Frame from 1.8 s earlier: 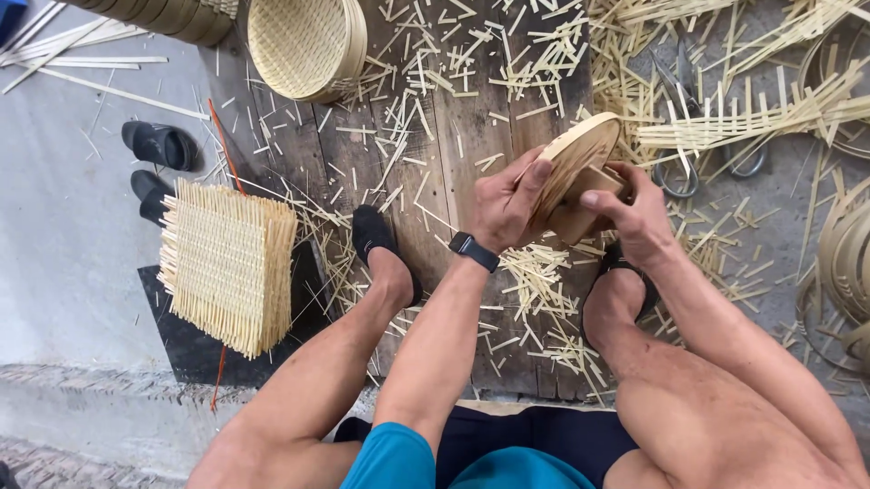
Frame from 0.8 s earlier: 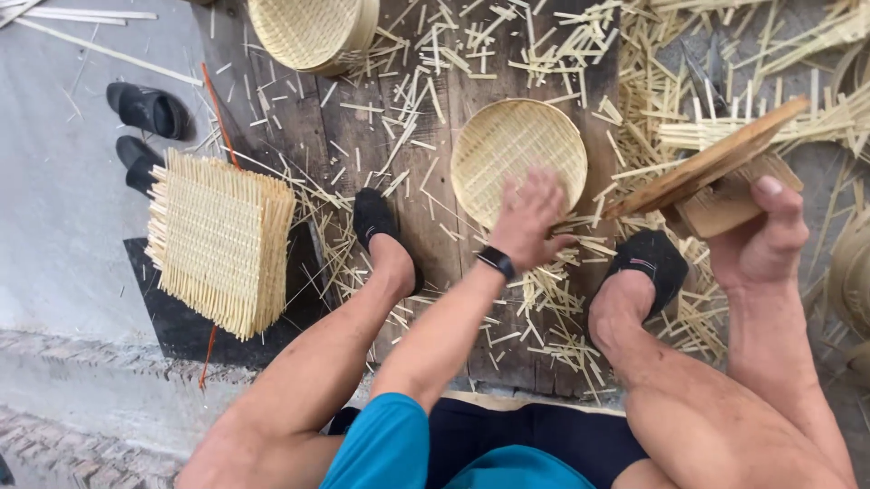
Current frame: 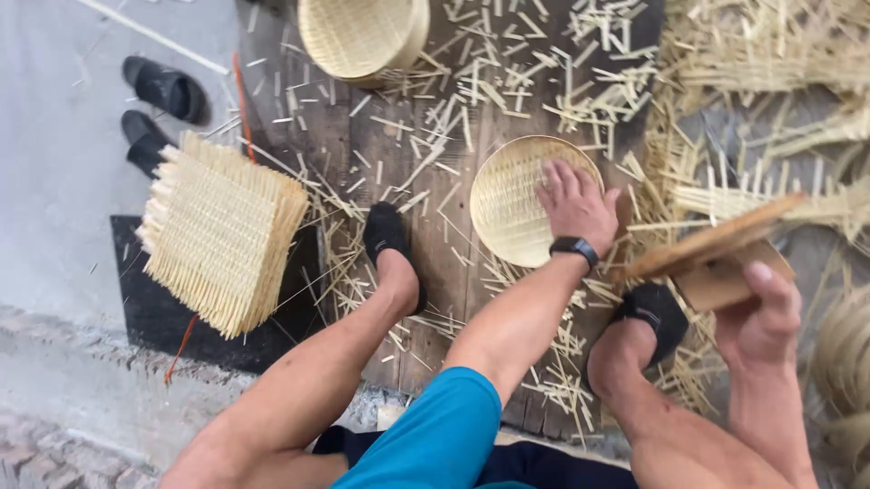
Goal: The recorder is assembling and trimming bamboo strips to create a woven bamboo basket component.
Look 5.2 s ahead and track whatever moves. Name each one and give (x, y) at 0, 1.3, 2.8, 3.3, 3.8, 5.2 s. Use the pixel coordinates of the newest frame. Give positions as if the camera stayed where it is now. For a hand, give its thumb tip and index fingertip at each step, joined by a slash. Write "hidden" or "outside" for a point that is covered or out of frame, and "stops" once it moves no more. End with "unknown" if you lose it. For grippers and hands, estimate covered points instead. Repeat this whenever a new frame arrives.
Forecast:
round wooden mold with block base: (718, 250) (620, 218) hidden hidden hidden hidden
round woven bamboo tray: (533, 200) (380, 13) stops
woven bamboo mat: (213, 234) (213, 234) (592, 205) (596, 203) (592, 219) (592, 219)
woven bamboo offcut strip: (775, 204) (775, 204) (775, 204) (775, 204) (796, 182) outside
left hand: (617, 189)/(567, 168) (549, 187)/(542, 215) (559, 303)/(573, 269) (503, 212)/(495, 201) (468, 209)/(411, 175) (534, 164)/(568, 178)
right hand: (758, 273)/(741, 238) (681, 220)/(646, 193) (651, 224)/(655, 207) (773, 207)/(771, 206) outside outside/(857, 205)

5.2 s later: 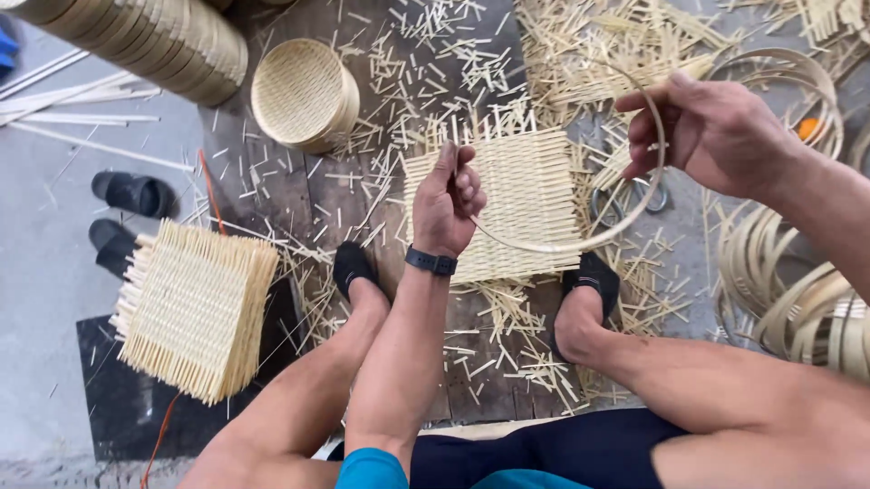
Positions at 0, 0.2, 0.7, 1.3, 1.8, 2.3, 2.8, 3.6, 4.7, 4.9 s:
woven bamboo mat: (496, 204) (496, 204) (496, 204) (496, 204) (496, 204) (496, 204) (496, 204) (505, 196) stops
thin bamboo hoop: (560, 152) (537, 176) (520, 184) (572, 253) (516, 196) (516, 207) (501, 197) (504, 203) stops
left hand: (439, 146)/(466, 153) (431, 172)/(453, 184) (433, 171)/(458, 158) (450, 148)/(472, 207) (417, 149)/(446, 162) (431, 153)/(427, 180) (434, 198)/(433, 194) (444, 213)/(437, 209) (491, 158)/(492, 149) (486, 156)/(487, 155)
right hand: (673, 74)/(627, 111) (597, 87)/(603, 126) (547, 108)/(571, 75) (497, 197)/(486, 193) (595, 116)/(578, 139) (575, 138)/(599, 178) (554, 181)/(555, 173) (558, 189)/(565, 184) (474, 271)/(470, 222) (472, 261)/(467, 214)

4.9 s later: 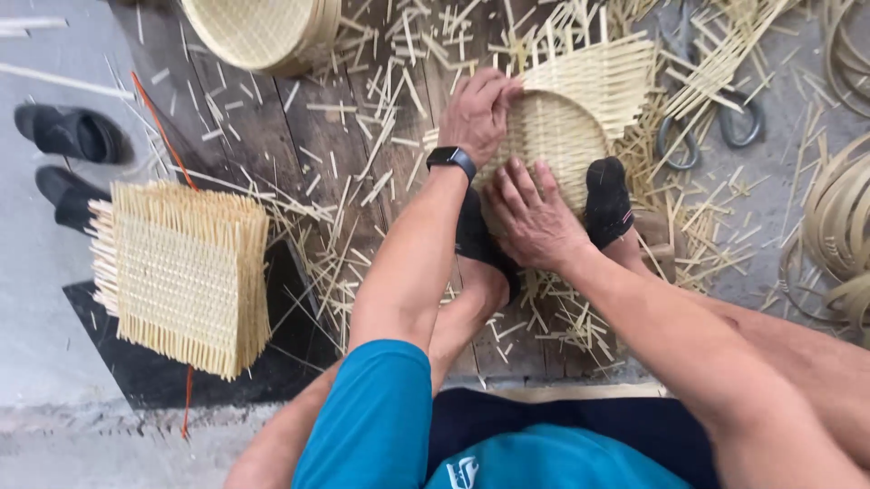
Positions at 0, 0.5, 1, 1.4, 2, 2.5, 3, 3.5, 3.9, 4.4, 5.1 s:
round wooden mold with block base: hidden hidden hidden (558, 149) (552, 166) (574, 166) (560, 173) (574, 163) (589, 172) (580, 176) (583, 163)
woven bamboo mat: (551, 149) (529, 167) (531, 203) (611, 151) (572, 171) (599, 168) (576, 176) (590, 166) (607, 174) (599, 177) (605, 162)
thin bamboo hoop: (544, 160) (528, 169) (522, 194) hidden hidden hidden hidden hidden hidden hidden hidden
large metal scissors: (696, 92) (696, 92) (696, 92) (696, 92) (705, 127) (714, 195) (641, 166) (647, 149) (653, 139) (661, 132) (670, 132)
woven bamboo offcut strip: (727, 57) (727, 57) (727, 57) (727, 57) (727, 57) (720, 104) (751, 83) (744, 60) (755, 65) (769, 53) (769, 53)
left hand: (515, 89)/(515, 82) (507, 84)/(499, 104) (504, 108)/(490, 120) (542, 206)/(559, 193) (567, 173)/(500, 132) (585, 191)/(564, 110) (566, 204)/(588, 133) (593, 194)/(559, 124) (588, 204)/(584, 125) (587, 219)/(613, 123) (616, 181)/(577, 118)
right hand: (497, 235)/(489, 179) (532, 82)/(535, 100) (743, 98)/(747, 95) (743, 161)/(743, 155) (680, 165)/(664, 158) (683, 217)/(671, 226) (622, 187)/(629, 207) (649, 189)/(690, 167) (653, 155)/(702, 115) (687, 144)/(702, 127) (679, 157)/(704, 139)

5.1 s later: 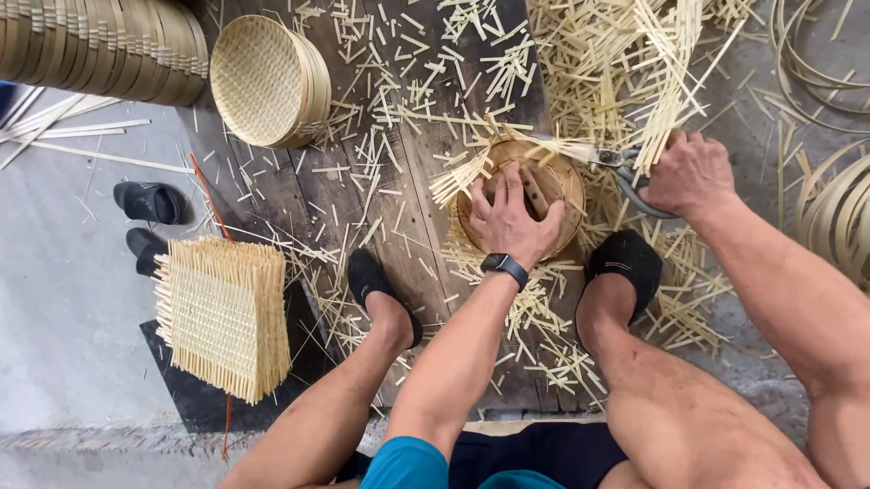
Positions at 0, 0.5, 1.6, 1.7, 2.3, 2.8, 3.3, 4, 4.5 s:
round wooden mold with block base: (527, 198) (527, 203) (525, 213) (524, 211) (521, 208) (523, 205) (517, 203) (522, 210) (507, 209)
woven bamboo mat: (523, 198) (524, 203) (521, 213) (520, 211) (518, 208) (520, 205) (514, 203) (519, 211) (506, 209)
large metal scissors: (618, 163) (607, 175) (610, 171) (601, 163) (587, 165) (619, 166) (613, 161) (579, 160) (694, 221)
woven bamboo offcut strip: (523, 153) (554, 153) (650, 150) (655, 138) (666, 126) (699, 131) (691, 117) (665, 111) (671, 96)
left hand: (561, 212)/(516, 160) (556, 234)/(545, 173) (526, 252)/(524, 176) (522, 253)/(527, 178) (527, 243)/(512, 172) (539, 239)/(508, 166) (544, 228)/(521, 174) (534, 257)/(549, 204) (524, 252)/(538, 209)
right hand: (640, 185)/(669, 164) (622, 159)/(630, 116) (646, 186)/(654, 177) (627, 180)/(644, 161) (621, 153)/(628, 148) (649, 183)/(656, 137) (629, 170)/(641, 160) (634, 178)/(656, 161) (717, 247)/(746, 229)

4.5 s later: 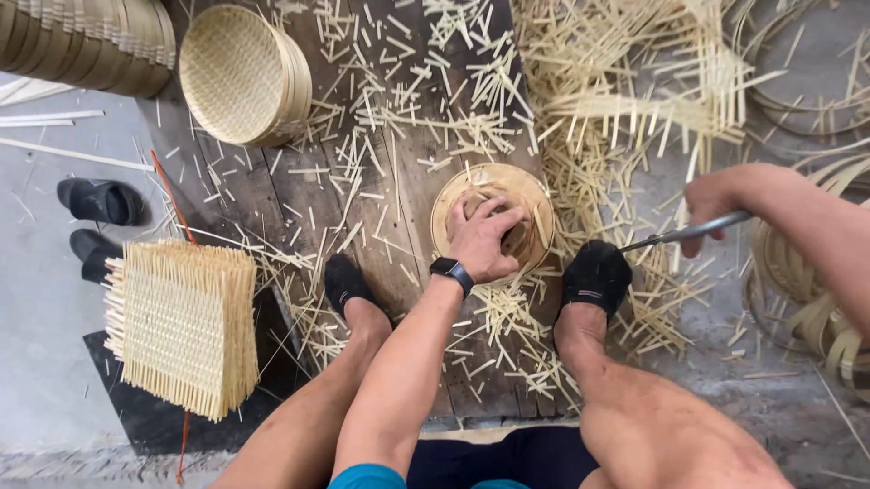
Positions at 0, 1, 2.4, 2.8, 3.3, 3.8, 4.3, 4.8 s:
round wooden mold with block base: (495, 217) (519, 238) (517, 204) (551, 222) (575, 238) (633, 216) (533, 229) (541, 218)
woven bamboo mat: (493, 217) (524, 237) (518, 211) (528, 212) (483, 224) (458, 217) (256, 109) (237, 97)
large metal scissors: (680, 235) (638, 155) stops
left hand: (511, 261)/(525, 218) (528, 173)/(516, 173) (485, 252)/(478, 249) (514, 244)/(501, 203) (424, 203)/(437, 188) (538, 241)/(511, 201) (306, 159)/(316, 139) (295, 155)/(295, 131)
right hand: (694, 257)/(719, 240) (573, 215)/(581, 211) (564, 246)/(562, 247) (550, 244)/(551, 211) (623, 251)/(579, 213) (689, 244)/(642, 211) (610, 227)/(581, 211) (644, 218)/(601, 225)

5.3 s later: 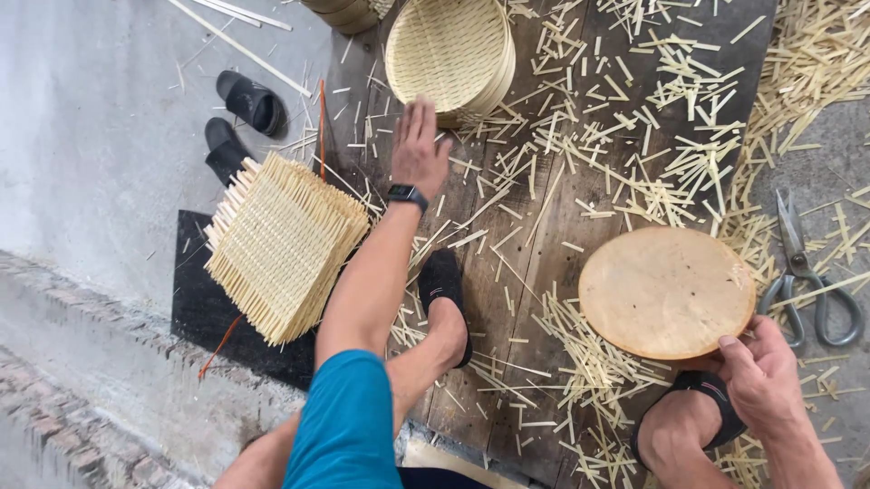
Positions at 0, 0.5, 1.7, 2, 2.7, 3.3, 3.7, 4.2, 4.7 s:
round wooden mold with block base: (666, 292) (655, 244) hidden hidden hidden hidden hidden hidden hidden
woven bamboo mat: (280, 246) (300, 220) (628, 242) (628, 243) (659, 266) (659, 266) (659, 266) (659, 266) (658, 255)
thin bamboo hoop: hidden hidden hidden hidden outside (720, 295) (691, 311) (642, 245) (643, 252)
left hand: (445, 142)/(426, 100) (340, 259)/(318, 237) (546, 243)/(535, 226) (560, 242)/(545, 223) (625, 230)/(599, 191) (598, 213)/(586, 247) (609, 233)/(589, 259) (570, 229)/(571, 201) (566, 243)/(561, 228)
right hand: (724, 333)/(721, 314) (690, 334)/(679, 327) (695, 280)/(699, 266) (868, 281)/outside outside outside (771, 239)/(800, 282) (727, 266)/(741, 253) (727, 265)/(738, 257)

